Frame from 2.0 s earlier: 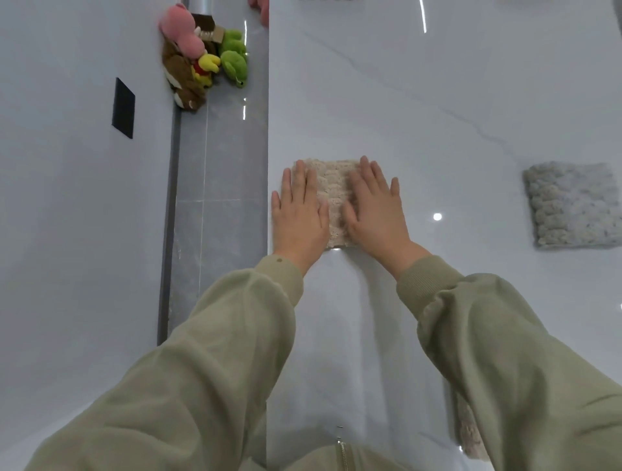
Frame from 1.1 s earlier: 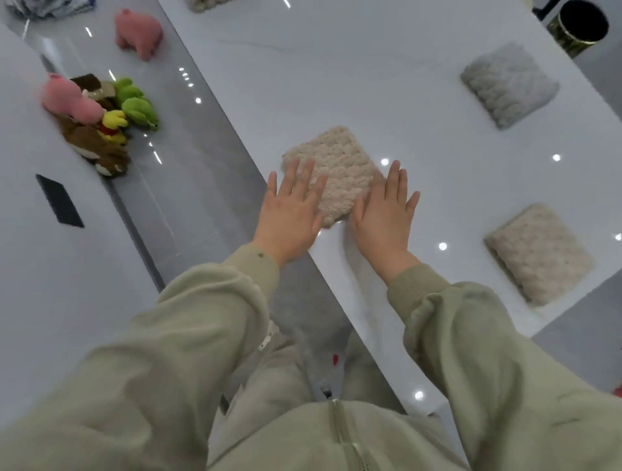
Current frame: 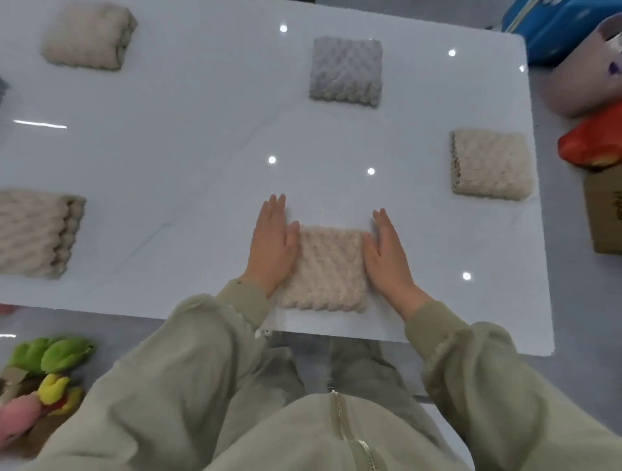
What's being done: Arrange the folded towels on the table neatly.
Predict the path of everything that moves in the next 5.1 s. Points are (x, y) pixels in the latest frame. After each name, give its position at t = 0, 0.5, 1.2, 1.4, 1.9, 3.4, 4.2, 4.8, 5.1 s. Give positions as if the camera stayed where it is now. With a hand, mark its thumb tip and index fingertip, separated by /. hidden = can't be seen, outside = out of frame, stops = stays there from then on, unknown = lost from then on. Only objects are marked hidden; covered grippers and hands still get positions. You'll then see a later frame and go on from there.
folded beige towel: (35, 233) (35, 233) (35, 233) (35, 233) (35, 233) (38, 224) (23, 222) outside outside
left hand: (292, 221)/(280, 196) (290, 248)/(279, 223) (304, 250)/(290, 222) (294, 247)/(285, 219) (223, 241)/(220, 199) outside outside outside/(33, 170) outside/(35, 193)
right hand: (366, 232)/(376, 211) (347, 259)/(362, 234) (344, 258)/(365, 232) (357, 256)/(378, 231) (262, 241)/(284, 205) (38, 216)/(78, 196) (38, 209)/(73, 186) (26, 209)/(80, 195) (31, 240)/(75, 235)

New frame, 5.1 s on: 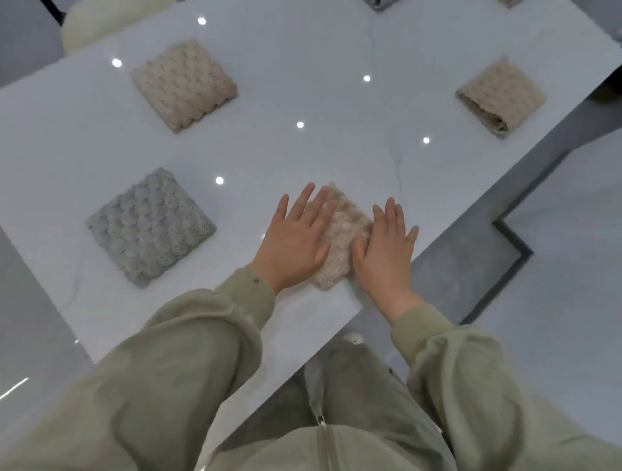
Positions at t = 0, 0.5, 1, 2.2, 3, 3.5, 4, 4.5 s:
folded beige towel: (328, 236) (328, 236) (328, 236) (339, 233) stops
left hand: (328, 240)/(329, 201) (353, 271)/(360, 231) (318, 262)/(334, 220) (331, 202)/(339, 177) (309, 258)/(344, 231) (240, 315)/(276, 280) (150, 219)/(178, 183) (132, 195)/(156, 168)
right hand: (361, 233)/(378, 206) (380, 271)/(408, 250) (362, 280)/(397, 261) (374, 241)/(397, 237) (335, 283)/(375, 283) (265, 347)/(314, 343) (176, 265)/(218, 263) (165, 237)/(197, 233)

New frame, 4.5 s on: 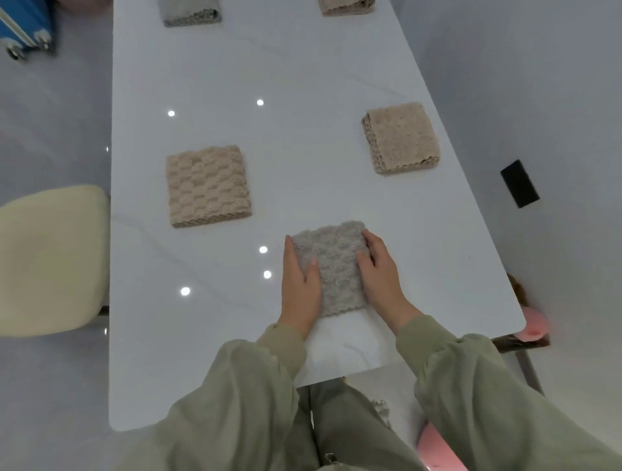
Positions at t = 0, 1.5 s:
folded gray towel: (332, 268) (342, 286)
left hand: (312, 256)/(288, 235) (349, 234)/(358, 222)
right hand: (359, 248)/(361, 229) (361, 310)/(393, 313)

